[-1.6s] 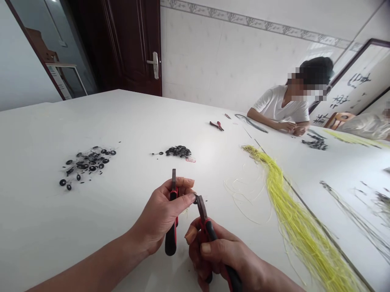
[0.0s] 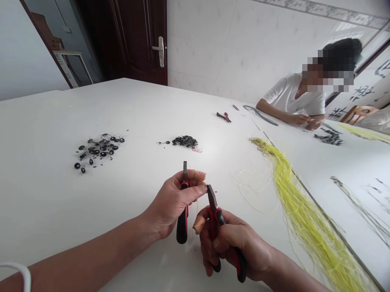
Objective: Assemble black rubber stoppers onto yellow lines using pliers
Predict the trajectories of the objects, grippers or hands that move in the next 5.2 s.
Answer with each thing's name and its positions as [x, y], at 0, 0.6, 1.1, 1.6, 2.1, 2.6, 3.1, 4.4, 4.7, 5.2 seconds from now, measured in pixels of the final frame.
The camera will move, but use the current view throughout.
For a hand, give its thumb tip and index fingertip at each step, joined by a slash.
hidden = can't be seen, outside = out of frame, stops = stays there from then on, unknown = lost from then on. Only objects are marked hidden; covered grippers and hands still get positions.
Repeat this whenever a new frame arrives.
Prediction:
red and black pliers: [184, 197] [183, 199] [177, 188] [189, 199] [191, 192] [203, 200] [212, 201] [208, 196] [208, 195] [210, 198]
red and black pliers: [219, 225] [219, 220] [226, 213] [233, 198] [231, 196] [232, 196] [238, 198] [231, 204] stops
yellow line rig with black stopper and hook: [206, 189] [206, 187] [211, 180] [222, 170] [221, 169] [222, 169] [226, 168] [220, 173] stops
left hand: [207, 185]/[203, 179] [206, 185]/[202, 179] [193, 170]/[193, 170] [196, 197]/[204, 181] [198, 179]/[204, 180] [217, 196]/[219, 212] [220, 201]/[230, 211] [212, 190]/[218, 183] [214, 192]/[217, 183] [220, 196]/[225, 185]
right hand: [220, 249]/[199, 228] [222, 247]/[200, 232] [224, 238]/[209, 220] [229, 214]/[222, 201] [227, 211]/[220, 198] [228, 213]/[226, 203] [232, 216]/[231, 206] [229, 225]/[227, 215] [228, 225]/[226, 213] [226, 224]/[226, 215]

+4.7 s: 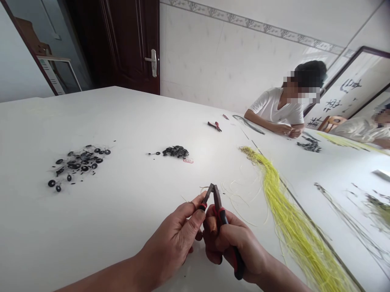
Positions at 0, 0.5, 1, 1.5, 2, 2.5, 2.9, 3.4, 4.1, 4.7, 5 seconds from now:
red and black pliers: [199, 213] [201, 218] [201, 220] [199, 221] [198, 222] [197, 221] [197, 218] [197, 219] stops
red and black pliers: [224, 222] [224, 224] [221, 224] [221, 225] [220, 227] [219, 225] [213, 222] stops
yellow line rig with black stopper and hook: [211, 187] [213, 190] [211, 192] [211, 191] [209, 193] [209, 190] [207, 192] stops
left hand: [205, 210]/[209, 199] [211, 215]/[217, 201] [213, 218]/[216, 201] [213, 219]/[214, 201] [207, 220]/[212, 208] [208, 215]/[207, 200] [209, 216]/[203, 196] unknown
right hand: [221, 248]/[218, 233] [218, 246]/[219, 236] [214, 245]/[211, 233] [214, 245]/[212, 232] [214, 249]/[215, 236] [214, 246]/[214, 232] [212, 245]/[204, 228] [212, 247]/[205, 229] [214, 251]/[206, 235] stops

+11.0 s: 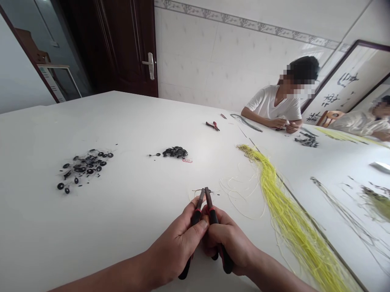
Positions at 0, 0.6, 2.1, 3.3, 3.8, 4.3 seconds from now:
left hand: [208, 217]/[204, 197] [207, 217]/[206, 201] [206, 215]/[208, 206] [208, 220]/[209, 204] unknown
right hand: [210, 241]/[206, 228] [211, 247]/[206, 231] [210, 243]/[201, 233] [210, 242]/[205, 227] [208, 239]/[200, 218] [209, 241]/[202, 224]

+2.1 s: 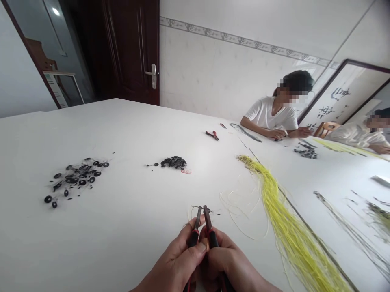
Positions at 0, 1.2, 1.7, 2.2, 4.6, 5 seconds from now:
right hand: [211, 273]/[202, 259] [211, 271]/[206, 251] [209, 268]/[200, 240] [210, 270]/[202, 248] [203, 275]/[197, 246] [208, 271]/[197, 248]

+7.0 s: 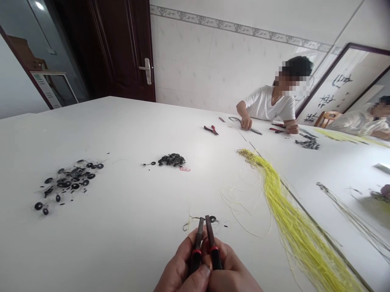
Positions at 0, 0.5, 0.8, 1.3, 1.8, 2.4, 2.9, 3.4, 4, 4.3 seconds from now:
red and black pliers: [196, 251] [197, 252] [197, 253] [195, 256] [196, 265] [194, 265] [196, 263] [198, 264] [197, 266] [198, 254]
red and black pliers: [214, 253] [214, 250] [215, 251] [215, 255] [218, 261] [217, 259] [218, 259] [219, 260] [217, 262] [217, 250]
right hand: [201, 280]/[198, 259] [209, 285]/[206, 264] [205, 281]/[203, 263] [211, 290]/[206, 269] outside/[206, 276] outside/[207, 270] outside/[205, 272] outside/[206, 275] outside/[205, 275] [204, 282]/[202, 260]

